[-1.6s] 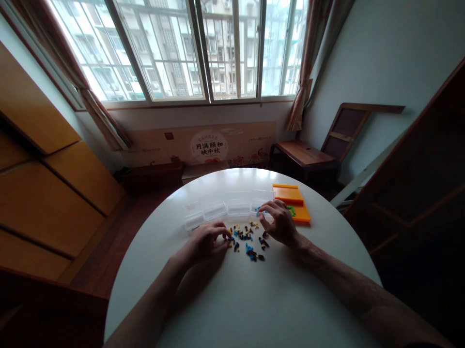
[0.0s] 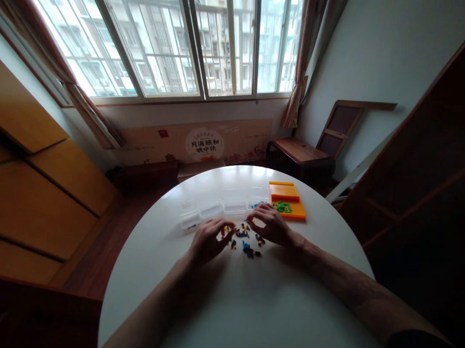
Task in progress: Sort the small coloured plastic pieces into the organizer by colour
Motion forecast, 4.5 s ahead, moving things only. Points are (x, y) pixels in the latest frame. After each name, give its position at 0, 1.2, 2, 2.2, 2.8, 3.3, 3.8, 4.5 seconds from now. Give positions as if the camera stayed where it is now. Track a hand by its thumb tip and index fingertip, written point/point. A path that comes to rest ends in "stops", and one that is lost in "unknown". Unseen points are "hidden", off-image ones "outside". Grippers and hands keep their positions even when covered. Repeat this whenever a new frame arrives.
small blue plastic piece: hidden (232, 227) (242, 231) (244, 227) (258, 209) hidden hidden hidden
left hand: (232, 230)/(234, 229) (230, 229)/(231, 231) (241, 234)/(242, 232) (236, 230)/(239, 229) (231, 242)/(237, 238) (232, 243)/(237, 242) (229, 242)/(235, 242) (233, 242)/(235, 241)
right hand: (249, 221)/(249, 224) (253, 216)/(252, 217) (244, 233)/(244, 233) (246, 229)/(247, 230) (259, 209)/(260, 211) (248, 243)/(243, 240) (246, 242)/(244, 243) (244, 241)/(245, 243)

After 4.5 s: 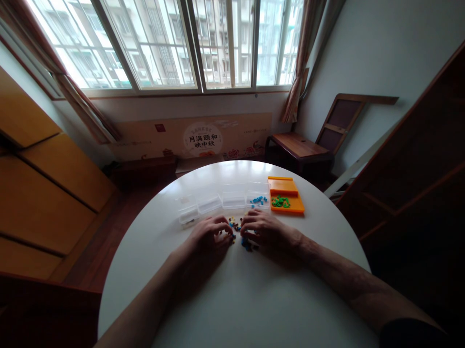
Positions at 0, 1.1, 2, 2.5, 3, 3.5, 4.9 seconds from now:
small blue plastic piece: hidden (233, 225) (238, 228) (239, 228) (261, 199) hidden hidden
small blue plastic piece: hidden hidden hidden hidden (244, 230) (246, 230) (255, 203)
left hand: (231, 237)/(233, 236) (231, 227)/(231, 227) (235, 230)/(236, 230) (236, 231)/(237, 231) (232, 237)/(226, 236) (231, 238)/(231, 239) (239, 237)/(238, 239)
right hand: (242, 235)/(242, 238) (244, 222)/(243, 221) (241, 232)/(240, 231) (240, 231)/(240, 229) (261, 199)/(261, 200) (250, 235)/(247, 235) (257, 204)/(257, 206)

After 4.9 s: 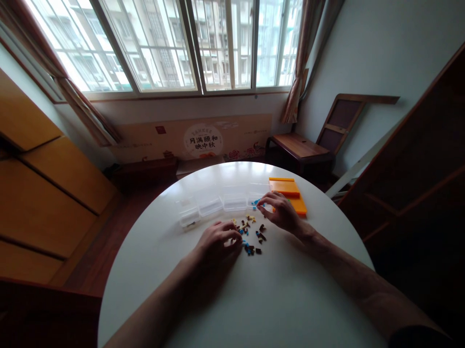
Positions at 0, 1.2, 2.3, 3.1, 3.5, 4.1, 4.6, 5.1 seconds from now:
small blue plastic piece: (242, 241) (259, 201) hidden hidden hidden hidden hidden hidden
small blue plastic piece: hidden hidden hidden (235, 224) (242, 227) (263, 197) hidden hidden
left hand: (241, 239)/(240, 242) (223, 225)/(227, 225) (229, 228)/(233, 226) (234, 225)/(235, 225) (241, 230)/(243, 230) (232, 230)/(233, 229) (234, 233)/(234, 232) (238, 228)/(238, 229)
right hand: (259, 206)/(259, 208) (261, 202)/(260, 204) (245, 229)/(244, 232) (248, 221)/(245, 218) (244, 230)/(242, 230) (266, 199)/(264, 196) (257, 208)/(255, 207) (246, 227)/(244, 226)

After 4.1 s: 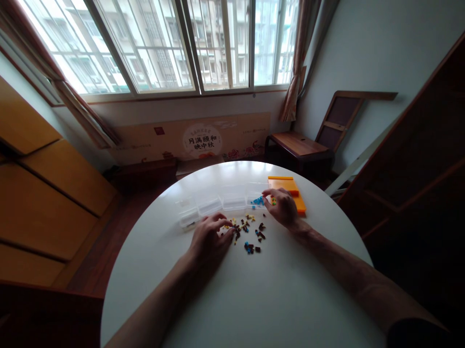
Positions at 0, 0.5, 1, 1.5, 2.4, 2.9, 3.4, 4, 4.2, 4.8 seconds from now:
small blue plastic piece: hidden (236, 231) (238, 225) (241, 226) (258, 202) hidden hidden hidden hidden hidden
small blue plastic piece: hidden hidden hidden (246, 244) (247, 245) (243, 238) (241, 228) (258, 202) (262, 200) hidden
left hand: (232, 229)/(232, 228) (234, 232)/(234, 232) (237, 227)/(238, 228) (242, 229)/(243, 230) (247, 246)/(247, 244) (242, 238)/(242, 240) (241, 231)/(242, 231) (249, 249)/(248, 243) (251, 255)/(249, 250) (249, 247)/(248, 248)
right hand: (265, 198)/(263, 195) (257, 207)/(254, 206) (246, 226)/(244, 225) (245, 230)/(243, 231) (259, 204)/(259, 203) (248, 222)/(247, 224) (243, 235)/(243, 233) (259, 201)/(260, 205) (262, 198)/(263, 201) (254, 208)/(254, 211)

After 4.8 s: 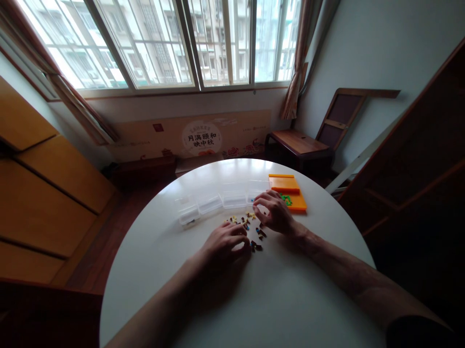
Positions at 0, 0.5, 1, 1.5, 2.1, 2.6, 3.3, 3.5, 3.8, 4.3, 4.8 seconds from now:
small blue plastic piece: (249, 245) (251, 242) (241, 223) (244, 223) (259, 197) hidden hidden hidden hidden hidden hidden
small blue plastic piece: hidden hidden hidden hidden hidden hidden (248, 214) (261, 196) hidden hidden hidden
left hand: (250, 245)/(248, 247) (251, 243)/(252, 244) (242, 223)/(241, 227) (244, 224)/(243, 228) (240, 235)/(245, 234) (244, 233)/(242, 233) (238, 225)/(238, 225) (236, 224)/(237, 226) (235, 226)/(237, 227) (237, 230)/(238, 228) (235, 228)/(237, 222)
right hand: (255, 206)/(254, 209) (253, 208)/(252, 211) (246, 233)/(245, 223) (247, 228)/(244, 228) (259, 199)/(259, 196) (252, 211)/(250, 210) (251, 213)/(250, 216) (261, 197)/(261, 199) (253, 212)/(253, 214) (247, 228)/(248, 227) (248, 226)/(248, 228)

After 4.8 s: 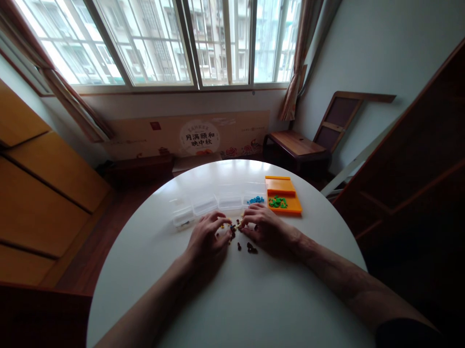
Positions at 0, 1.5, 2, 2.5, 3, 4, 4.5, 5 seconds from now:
small blue plastic piece: hidden hidden (228, 225) (236, 228) (257, 198) hidden hidden hidden
right hand: (242, 229)/(242, 232) (254, 206)/(252, 206) (251, 209)/(249, 209) (239, 230)/(239, 230) (258, 199)/(258, 201) (254, 233)/(256, 234) (256, 231)/(255, 235) (250, 223)/(253, 224)

